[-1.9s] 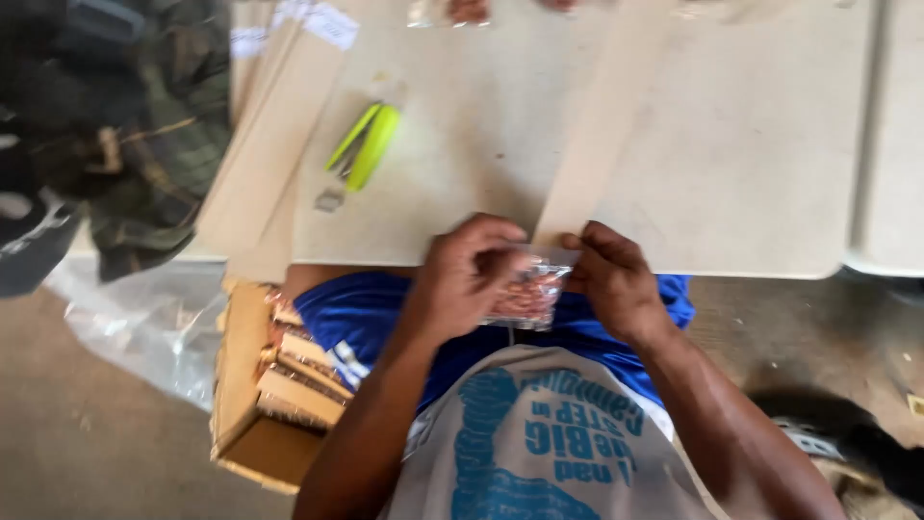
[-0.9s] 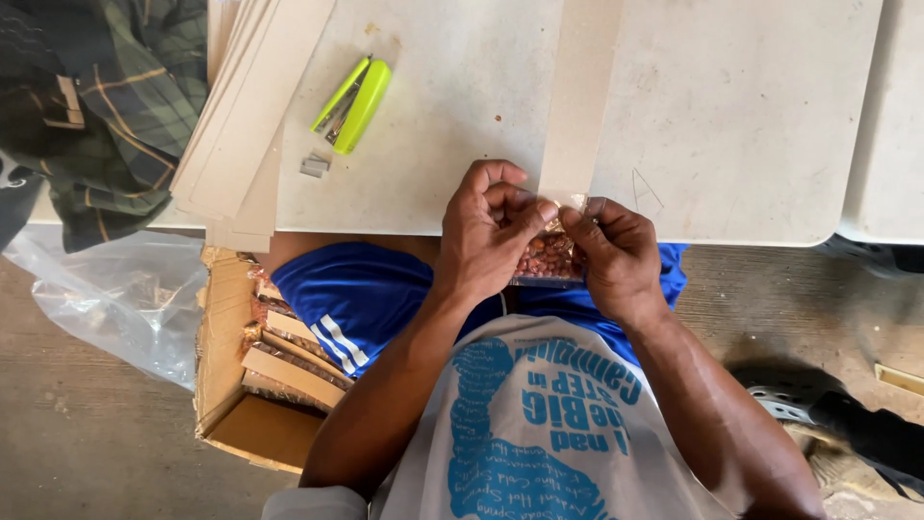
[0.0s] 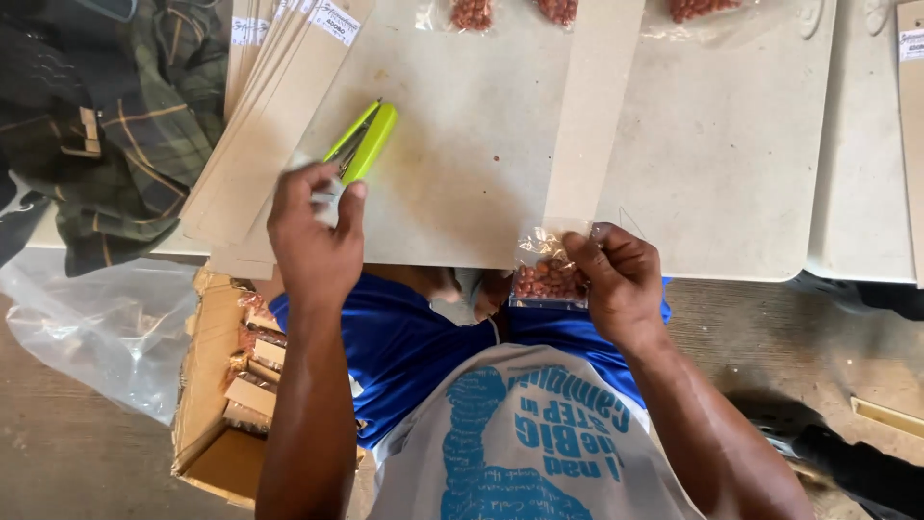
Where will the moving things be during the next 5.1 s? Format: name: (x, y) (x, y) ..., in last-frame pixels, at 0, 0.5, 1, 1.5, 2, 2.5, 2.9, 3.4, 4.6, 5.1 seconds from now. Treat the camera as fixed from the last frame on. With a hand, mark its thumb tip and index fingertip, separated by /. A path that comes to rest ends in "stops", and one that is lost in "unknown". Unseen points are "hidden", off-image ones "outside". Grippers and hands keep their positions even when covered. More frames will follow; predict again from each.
lime green stapler: (364, 140) (364, 140) (364, 140) (380, 132) (495, 208) (485, 179) (502, 171) (402, 52) (522, 233) (514, 230)
long cardboard strip with label: (595, 98) (592, 103) (600, 104) (608, 98) (571, 107) (538, 68) (557, 48) (676, 120) (613, 116) (597, 117)
small clear packet of peanuts: (552, 274) (552, 278) (558, 279) (557, 275) (535, 287) (535, 286) (535, 283) (584, 302) hidden hidden
small clear packet of peanuts: (468, 13) (468, 13) (468, 13) (468, 13) (468, 13) (468, 13) (468, 13) (468, 13) (573, 293) (572, 281)
left hand: (360, 181)/(335, 167) (548, 255)/(517, 182) (555, 249)/(523, 192) (403, 154)/(364, 127) (530, 195)/(505, 167) (523, 147)/(508, 176) (555, 157)/(524, 177) (427, 64)/(412, 71) (555, 240)/(544, 239) (545, 232)/(536, 221)
right hand: (572, 235)/(577, 259) (571, 239)/(571, 258) (579, 241)/(578, 258) (582, 237)/(580, 253) (565, 247)/(561, 264) (552, 240)/(543, 258) (547, 243)/(538, 260) (614, 284)/(622, 304) (583, 257)/(572, 271) (578, 234)/(579, 260)

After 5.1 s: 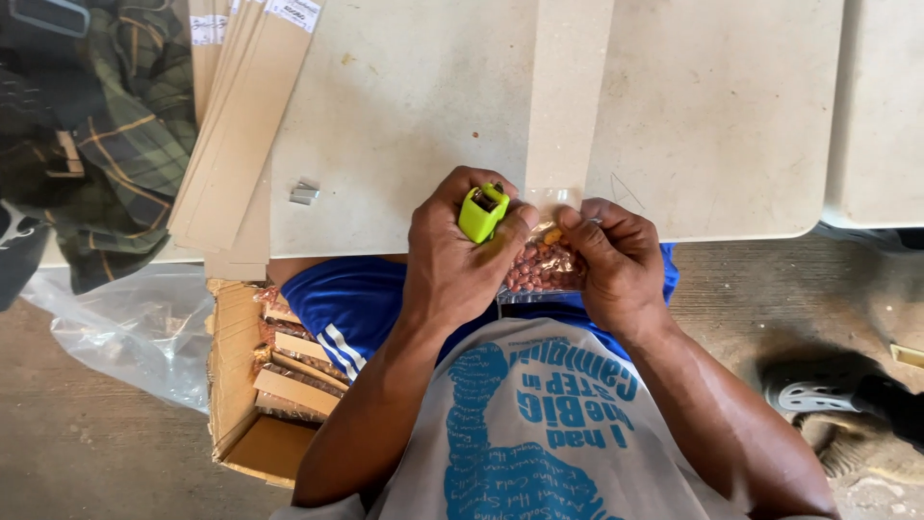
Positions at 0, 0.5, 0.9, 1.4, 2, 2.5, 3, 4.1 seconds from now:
lime green stapler: (482, 212) (476, 199) (487, 204) (492, 201) (422, 190) (439, 148) (457, 142) (364, 175)
long cardboard strip with label: (567, 79) (570, 82) (565, 82) (574, 67) (590, 60) (580, 51) (549, 37) outside
small clear packet of peanuts: (544, 261) (544, 260) (548, 263) (553, 262) (545, 256) (527, 262) (517, 263) (636, 210)
left hand: (522, 210)/(511, 198) (533, 210)/(512, 184) (547, 207)/(520, 196) (548, 204)/(524, 195) (478, 183)/(460, 181) (462, 107)/(464, 120) (499, 94)/(483, 143) (410, 169)/(382, 130)
right hand: (562, 207)/(566, 235) (567, 208)/(576, 238) (563, 212)/(565, 241) (569, 209)/(571, 240) (577, 205)/(580, 239) (572, 211)/(565, 235) (547, 212)/(540, 230) (696, 181)/(675, 188)

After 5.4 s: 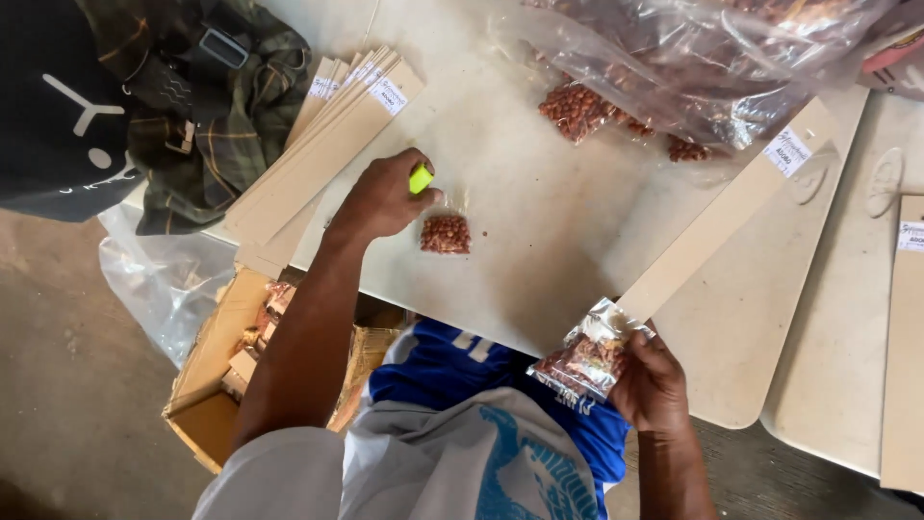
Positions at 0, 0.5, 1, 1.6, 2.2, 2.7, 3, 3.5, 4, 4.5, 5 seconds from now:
lime green stapler: (420, 179) (439, 210) (410, 257) (498, 274) (552, 302) (435, 375) (426, 420) (544, 297) (533, 230) (542, 235) (546, 231)
long cardboard strip with label: (722, 217) (725, 235) (706, 225) (619, 174) (690, 226) (709, 244) (686, 228) (676, 232) (671, 230) (660, 226) (648, 215)
small clear packet of peanuts: (589, 357) (608, 357) (605, 331) hidden hidden hidden hidden hidden hidden hidden hidden
small clear packet of peanuts: (445, 231) (453, 252) (477, 278) (519, 322) (593, 373) (591, 359) (566, 350) (557, 377) (545, 344) (536, 349) (530, 354)
left hand: (440, 200)/(429, 185) (459, 239)/(441, 199) (419, 268)/(419, 245) (535, 282)/(522, 263) (597, 325)/(579, 300) (458, 352)/(456, 364) (449, 431)/(443, 418) (593, 322)/(577, 277) (576, 226)/(562, 222) (588, 227)/(564, 235) (591, 227)/(565, 250)
right hand: (632, 339)/(622, 323) (655, 341)/(642, 317) (655, 310)/(637, 300) (590, 312)/(536, 289) (601, 330)/(594, 359) (613, 330)/(610, 361) (597, 327)/(596, 354) (576, 334)/(565, 363) (586, 324)/(572, 345) (580, 325)/(565, 345) (567, 324)/(553, 346)

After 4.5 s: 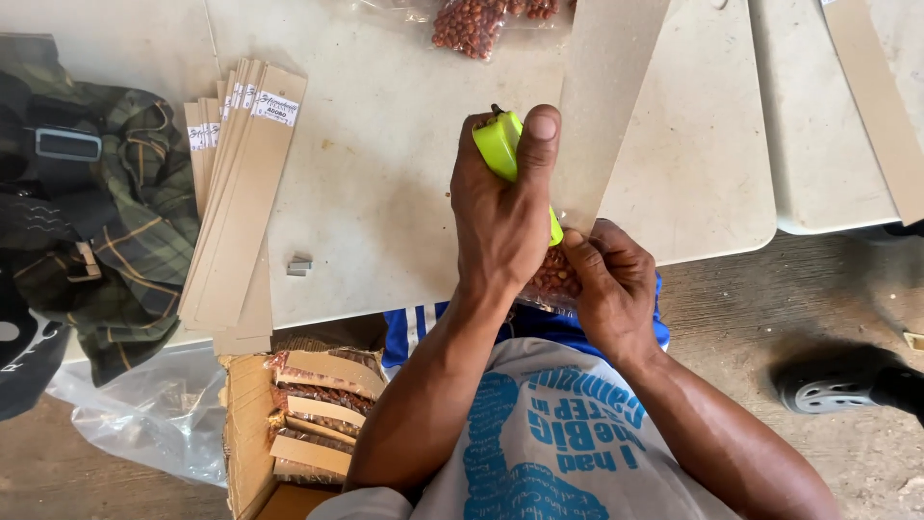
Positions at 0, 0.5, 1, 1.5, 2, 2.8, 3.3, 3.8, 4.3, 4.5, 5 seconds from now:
lime green stapler: (507, 156) (509, 149) (519, 120) (383, 91) (548, 203) (462, 166) (541, 138) (539, 127) (401, 44) (414, 2) (506, 205)
long cardboard strip with label: (606, 94) (592, 85) (665, 64) (716, 63) (629, 83) (657, 63) (640, 58) (641, 59) (760, 48) (757, 45) (637, 59)
small clear packet of peanuts: (553, 274) (554, 279) (575, 255) (602, 248) hidden hidden hidden hidden hidden hidden hidden
small clear packet of peanuts: (469, 25) (469, 25) (469, 25) (516, 131) (574, 260) (568, 259) (564, 266) (574, 263) (619, 237) (613, 236) hidden
small clear packet of peanuts: (534, 7) (534, 7) (534, 7) (534, 7) (534, 7) (534, 7) (534, 7) (534, 7) (534, 7) (476, 27) (578, 265)
left hand: (550, 120)/(526, 145) (554, 118)/(535, 160) (542, 88)/(529, 114) (423, 72)/(398, 71) (568, 205)/(557, 187) (522, 145)/(502, 150) (596, 108)/(559, 136) (596, 91)/(577, 142) (434, 44)/(407, 40) (444, 31)/(412, 15) (557, 212)/(541, 190)
right hand: (578, 230)/(574, 257) (569, 235)/(566, 263) (605, 219)/(606, 244) (641, 205)/(658, 229) (598, 215)/(591, 236) (603, 220)/(606, 259) (587, 221)/(587, 261) (589, 215)/(579, 248) (672, 196)/(677, 224) (677, 192)/(667, 223) (620, 189)/(607, 206)

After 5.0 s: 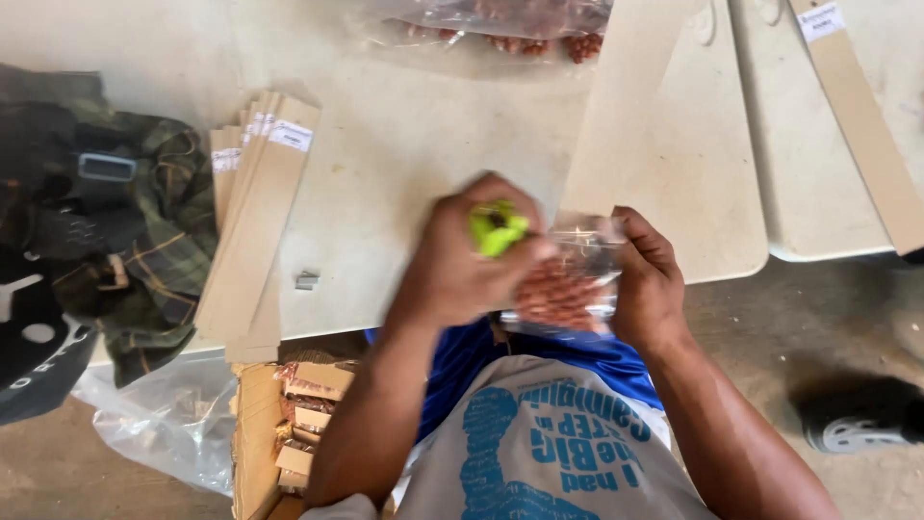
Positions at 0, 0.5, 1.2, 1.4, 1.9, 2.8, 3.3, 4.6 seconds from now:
lime green stapler: (497, 228) (533, 224) (511, 225) (489, 219) (506, 220) (456, 206) (510, 222) (484, 204)
long cardboard strip with label: (624, 98) (636, 106) (616, 111) (608, 115) (600, 119) (591, 124) (600, 127) (595, 132)
small clear packet of peanuts: (563, 286) (587, 286) (582, 284) (575, 286) (572, 288) (563, 282) (577, 282) (549, 295)
left hand: (543, 236)/(529, 216) (576, 240)/(554, 220) (559, 222)/(531, 221) (541, 221)/(520, 216) (542, 217)/(524, 213) (510, 199)/(491, 196) (552, 220)/(525, 212) (531, 182)/(501, 178)
right hand: (610, 216)/(598, 232) (593, 237)/(592, 258) (579, 236)/(584, 261) (580, 239)/(581, 260) (577, 238)/(577, 259) (576, 237)/(576, 257) (573, 232)/(573, 255) (573, 243)/(566, 255)

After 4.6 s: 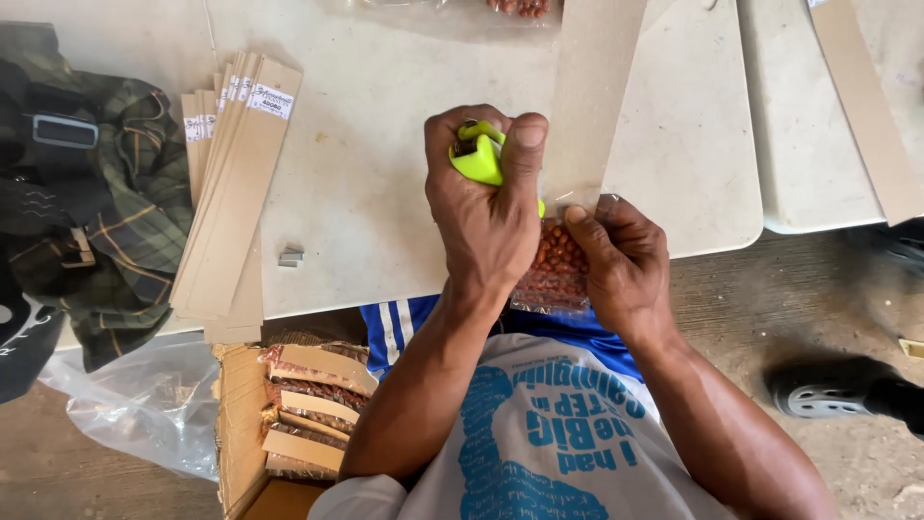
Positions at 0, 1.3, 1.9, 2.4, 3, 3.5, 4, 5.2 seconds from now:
lime green stapler: (482, 159) (505, 176) (499, 137) (524, 91) (457, 16) (447, 187) (575, 158) (425, 291)
long cardboard strip with label: (595, 87) (577, 83) (567, 84) (587, 55) (768, 39) (708, 42) (656, 48) (643, 59)
small clear packet of peanuts: (556, 253) (550, 261) (551, 255) (552, 241) (635, 193) (615, 188) hidden hidden
small clear packet of peanuts: hidden hidden hidden hidden (515, 12) (499, 187) (613, 202) (583, 204)
left hand: (535, 133)/(500, 130) (518, 108)/(519, 138) (524, 89)/(520, 142) (555, 49)/(551, 102) (495, 11)/(482, 33) (490, 193)/(490, 178) (628, 162)/(593, 155) (421, 235)/(428, 252)
right hand: (570, 208)/(563, 220) (561, 210)/(549, 227) (567, 218)/(553, 211) (577, 186)/(568, 188) (705, 140)/(705, 171) (670, 148)/(658, 149) (640, 164)/(633, 181) (613, 165)/(624, 200)

